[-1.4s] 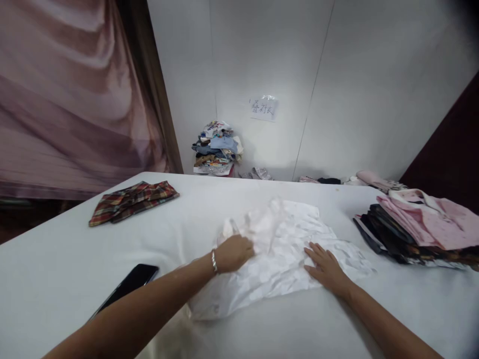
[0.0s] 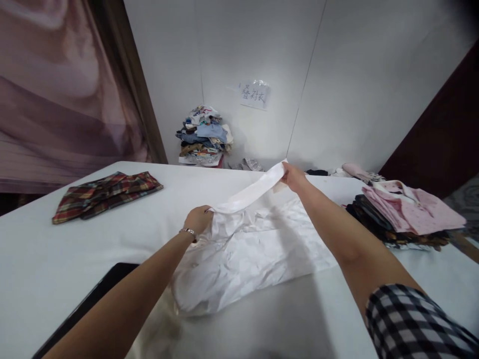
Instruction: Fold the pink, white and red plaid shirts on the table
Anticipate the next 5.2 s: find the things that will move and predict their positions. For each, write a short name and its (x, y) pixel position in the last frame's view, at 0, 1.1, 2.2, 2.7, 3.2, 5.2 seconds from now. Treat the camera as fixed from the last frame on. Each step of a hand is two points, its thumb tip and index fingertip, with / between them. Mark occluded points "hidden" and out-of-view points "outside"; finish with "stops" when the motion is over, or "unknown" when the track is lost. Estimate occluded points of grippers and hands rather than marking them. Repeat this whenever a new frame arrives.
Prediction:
white shirt: (251, 244) (244, 248) (251, 260) (239, 263) (234, 263) (264, 260)
left hand: (210, 211)/(213, 215) (219, 198)/(215, 199) (197, 260)/(198, 266) (199, 273)/(211, 270) (195, 275)/(211, 268) unknown
right hand: (282, 161)/(279, 164) (297, 198)/(295, 200) (299, 227)/(292, 225) (216, 203)/(225, 198) unknown

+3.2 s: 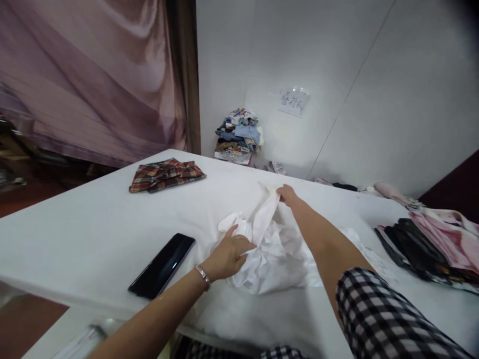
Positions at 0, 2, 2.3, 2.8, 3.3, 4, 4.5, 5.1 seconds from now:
white shirt: (278, 253) (304, 259) (291, 254) (293, 254) (295, 257) (298, 256) (306, 257) (304, 259)

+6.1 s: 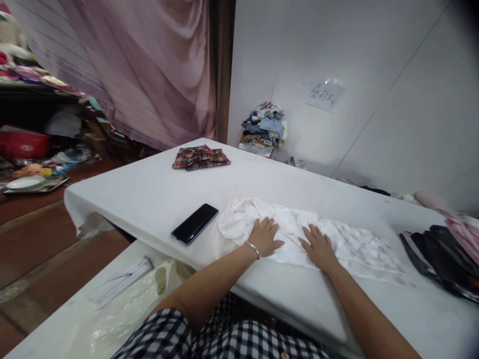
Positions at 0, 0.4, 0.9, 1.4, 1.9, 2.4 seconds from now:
left hand: (285, 242)/(282, 226) (254, 214)/(252, 208) (236, 207)/(232, 200) (245, 197)/(241, 199) (248, 200)/(242, 199) (239, 193)/(238, 189)

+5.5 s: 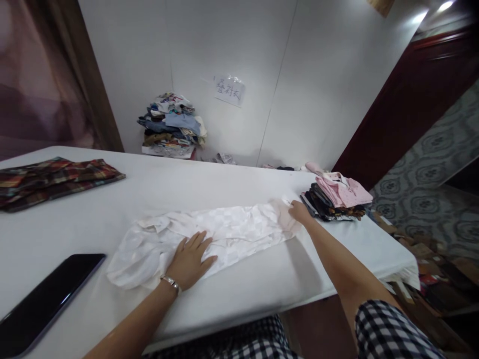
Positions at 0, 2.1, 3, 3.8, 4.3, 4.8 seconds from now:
white shirt: (213, 236) (207, 236) (203, 237) (190, 244) (193, 244) (188, 248)
left hand: (214, 256)/(212, 241) (248, 230)/(244, 224) (230, 231)/(231, 225) (210, 240)/(210, 240) (205, 254)/(201, 238) (192, 262)/(188, 244)
right hand: (288, 209)/(288, 207) (273, 214)/(271, 221) (267, 223)/(273, 225) (236, 221)/(237, 223) (234, 225)/(238, 231) (226, 232)/(233, 236)

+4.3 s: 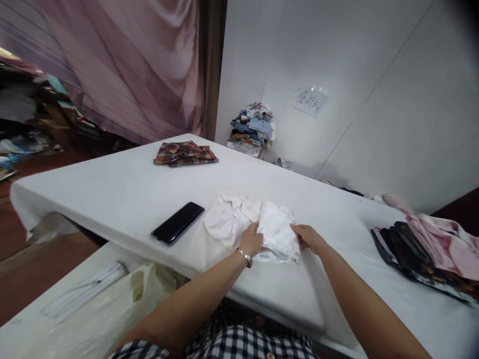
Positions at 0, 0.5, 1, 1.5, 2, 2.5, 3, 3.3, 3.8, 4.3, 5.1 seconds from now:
white shirt: (254, 225) (252, 227) (252, 230) (253, 230) (278, 218) (292, 231) (290, 244) (291, 245) (286, 246) (288, 249) (289, 241)
left hand: (264, 237)/(262, 224) (255, 238)/(252, 223) (244, 252)/(241, 257) (249, 241)/(252, 242) (268, 209)/(260, 208) (267, 243)/(268, 234) (270, 237)/(265, 232) (270, 256)/(269, 238) (276, 220)/(272, 220) (280, 213)/(276, 219) (278, 269)/(292, 258)
right hand: (291, 225)/(293, 233) (283, 228)/(289, 235) (275, 213)/(276, 202) (261, 216)/(258, 209) (287, 199)/(284, 198) (311, 249)/(307, 240) (321, 252)/(317, 242) (317, 265)/(322, 246) (310, 226)/(311, 223) (317, 236)/(312, 230) (297, 258)/(295, 242)

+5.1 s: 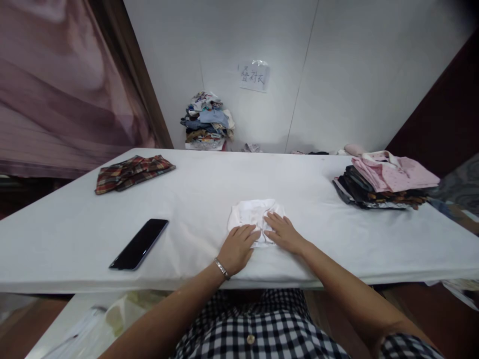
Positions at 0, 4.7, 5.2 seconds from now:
red plaid shirt: (134, 173) (135, 173) (130, 163)
left hand: (251, 248)/(261, 234) (120, 190)/(107, 187) (113, 141)/(119, 140)

